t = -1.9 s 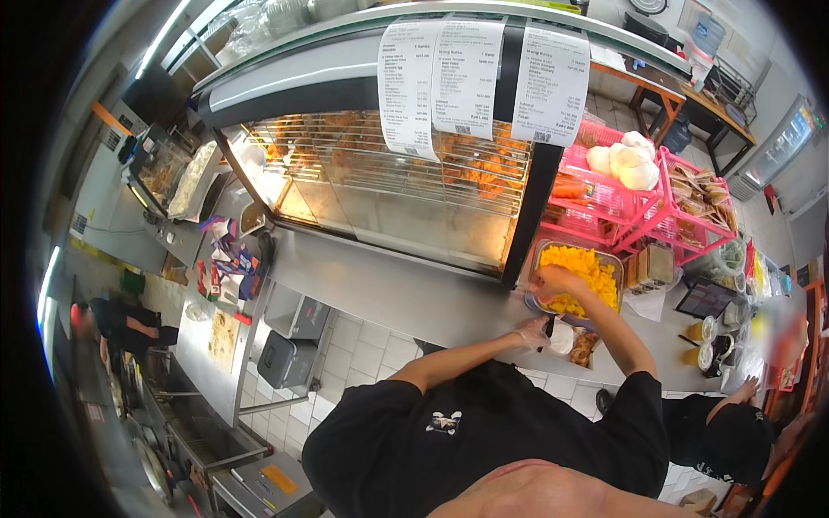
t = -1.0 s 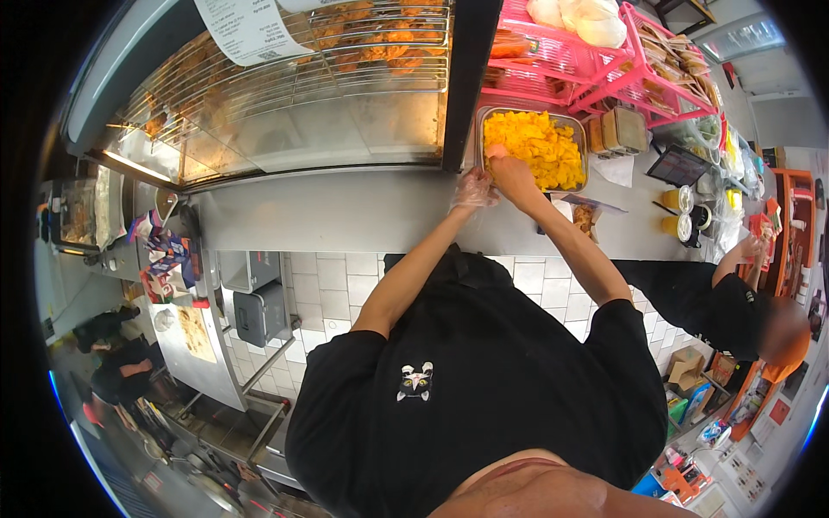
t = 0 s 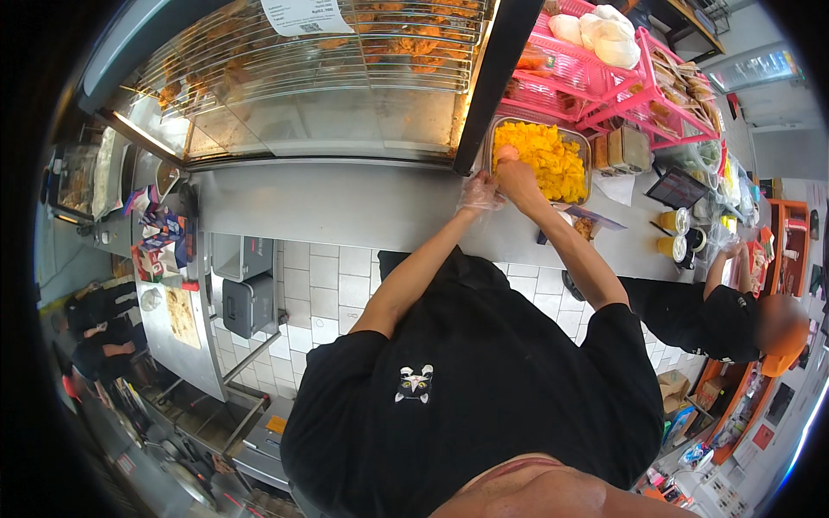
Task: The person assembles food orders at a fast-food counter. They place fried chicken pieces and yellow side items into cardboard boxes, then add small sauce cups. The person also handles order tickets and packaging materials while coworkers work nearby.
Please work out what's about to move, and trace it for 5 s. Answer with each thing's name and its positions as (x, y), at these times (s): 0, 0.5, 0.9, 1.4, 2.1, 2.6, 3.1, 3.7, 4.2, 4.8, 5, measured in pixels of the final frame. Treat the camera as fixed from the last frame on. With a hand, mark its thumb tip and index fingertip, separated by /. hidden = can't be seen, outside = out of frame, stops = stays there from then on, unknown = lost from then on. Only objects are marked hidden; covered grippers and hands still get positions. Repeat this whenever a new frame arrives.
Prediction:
small orange scoop: (508, 154) (510, 179) (518, 166) (588, 238) (577, 215) (583, 245) (560, 259) (560, 265) (559, 266) (538, 190) (516, 174)
left hand: (496, 175)/(491, 181) (496, 177)/(493, 182) (496, 174)/(493, 179) (490, 178)/(487, 183) (487, 178)/(482, 186) (567, 224)/(567, 215) (567, 220)/(565, 215) (563, 223)/(567, 203) (572, 236)/(573, 228) (474, 187)/(471, 182) (475, 180)/(473, 180)
right hand: (499, 173)/(503, 167) (508, 177)/(510, 185) (530, 169)/(530, 181) (594, 236)/(591, 244) (595, 227)/(584, 235) (590, 256)/(581, 255) (569, 270)/(557, 271) (569, 277)/(557, 278) (566, 278)/(555, 278) (551, 208)/(545, 207) (519, 186)/(520, 187)

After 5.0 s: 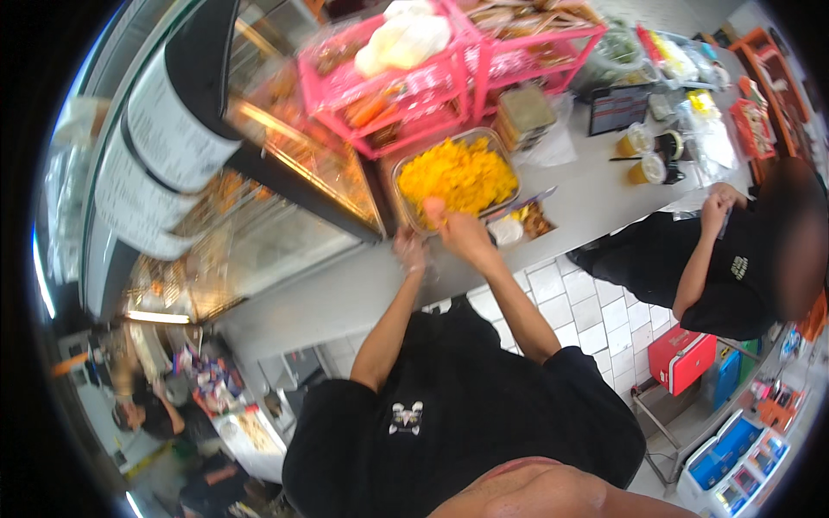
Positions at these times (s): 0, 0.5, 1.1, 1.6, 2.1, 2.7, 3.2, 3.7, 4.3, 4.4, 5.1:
green sauce packet: hidden hidden hidden (605, 6) (530, 63) (490, 102) (494, 117) (501, 114) (431, 190) (428, 193) hidden
left hand: (417, 226)/(417, 226) (421, 252)/(423, 254) (422, 247)/(423, 249) (401, 265)/(405, 270) (338, 297)/(354, 297) (321, 315)/(333, 289) (317, 318)/(332, 290) (316, 320)/(330, 292) stops
right hand: (434, 223)/(441, 220) (610, 43)/(615, 42) (625, 21)/(630, 24) outside (515, 28)/(515, 27) (509, 77)/(513, 70) (517, 92)/(525, 86) (514, 92)/(519, 92) (425, 158)/(424, 156) (419, 159)/(416, 157) (564, 96)/(567, 95)

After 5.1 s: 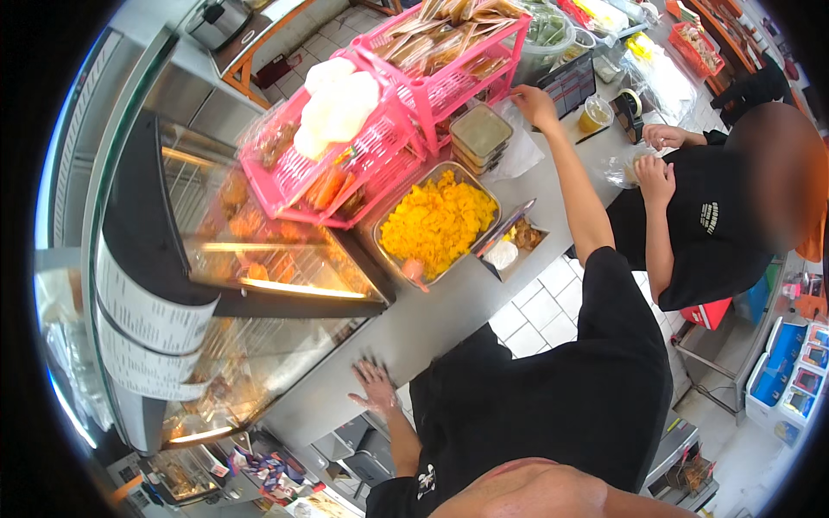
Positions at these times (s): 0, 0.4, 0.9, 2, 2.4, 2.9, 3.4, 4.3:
green sauce packet: hidden hidden hidden (526, 110) (548, 144) (540, 173) (522, 227) (485, 317)
right hand: (510, 98)/(512, 95) (482, 95)/(485, 91) (491, 94)/(490, 87) (524, 90)/(523, 87) (525, 107)/(523, 103) (514, 124)/(519, 116) (420, 278)/(428, 285) (499, 300)/(495, 282)

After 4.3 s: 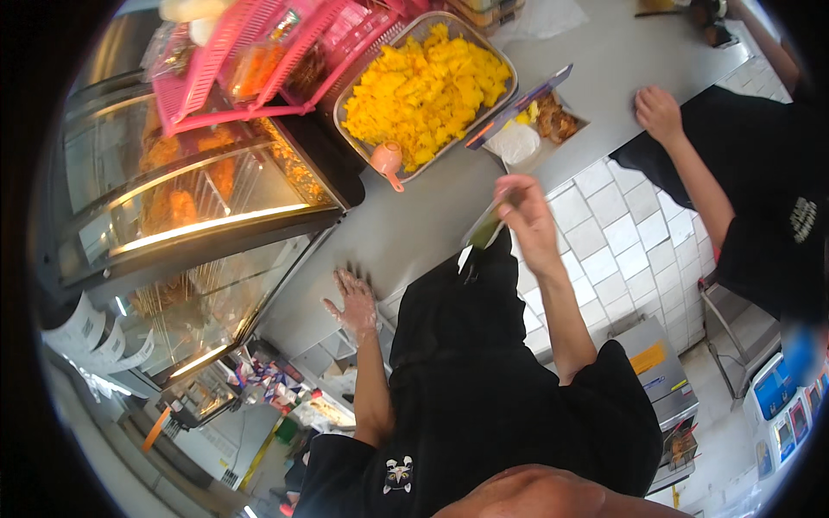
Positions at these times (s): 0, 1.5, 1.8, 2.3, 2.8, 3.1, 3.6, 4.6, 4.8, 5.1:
green sauce packet: (486, 229) (533, 129) stops
printed order ticket: hidden (85, 369) (141, 378) (623, 120) (619, 110) (614, 163) (604, 144) (597, 132) (598, 130) (607, 161)
left hand: (323, 300)/(334, 272) (333, 278)/(357, 253) (333, 278)/(358, 252) (344, 284)/(358, 260) (409, 321)/(414, 303) (458, 313)/(464, 306) (488, 293)/(494, 286) (553, 315)/(554, 304) (567, 305)/(566, 296) (577, 298)/(577, 291)
right hand: (504, 212)/(501, 185) (95, 334)/(85, 324) (187, 320)/(180, 322) (645, 111)/(641, 95) (617, 85)/(631, 70) (571, 205)/(570, 196) (512, 224)/(512, 218) (601, 141)/(609, 118) (602, 128)/(609, 117) (614, 154)/(618, 147)

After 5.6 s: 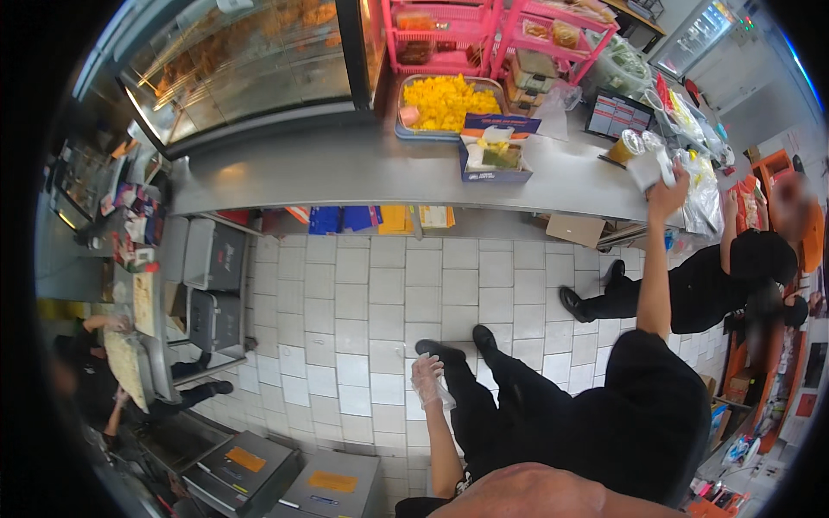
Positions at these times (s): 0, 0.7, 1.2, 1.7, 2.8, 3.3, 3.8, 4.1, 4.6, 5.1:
printed order ticket: (650, 168) (538, 183) (537, 174) (571, 188) (533, 166) (536, 165) hidden hidden hidden hidden
left hand: (423, 359)/(425, 355) (364, 360)/(366, 360) (368, 321)/(370, 321) (362, 323)/(363, 325) (355, 370)/(359, 372) (314, 366)/(320, 366) (285, 287)/(278, 282) (250, 305)/(271, 296) (322, 312)/(333, 309) (303, 318)/(321, 312)
right hand: (658, 173)/(669, 165) (531, 225)/(524, 195) (502, 222)/(518, 194) (528, 199)/(544, 187) (515, 195)/(532, 174) (513, 189)/(530, 183) (273, 307)/(276, 293) (279, 322)/(281, 321) (366, 260)/(369, 259) (347, 337)/(347, 314)

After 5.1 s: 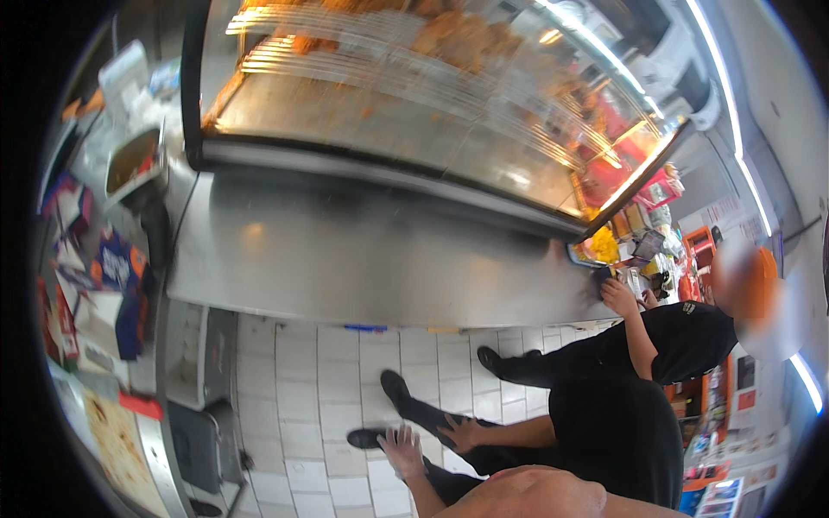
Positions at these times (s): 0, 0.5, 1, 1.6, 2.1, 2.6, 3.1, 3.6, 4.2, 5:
orange and white cardboard food box: (335, 299) (335, 299) (335, 299) (335, 299) (335, 299) (335, 299) (330, 294) (329, 296) (430, 434) (517, 309)
left hand: (379, 440)/(392, 428) (373, 446)/(388, 439) (360, 439)/(362, 438) (376, 436)/(381, 434) (416, 417)/(419, 418) (371, 410)/(371, 406) (372, 405)/(373, 402) (369, 424)/(372, 421) (418, 445)/(398, 433) (286, 128)/(270, 111)
right hand: (451, 449)/(437, 425) (442, 457)/(429, 429) (438, 448)/(430, 424) (445, 348)/(446, 337) (465, 347)/(467, 339) (409, 308)/(410, 305) (330, 258)/(341, 260) (335, 259)/(335, 259) (444, 402)/(421, 409) (525, 308)/(507, 305)

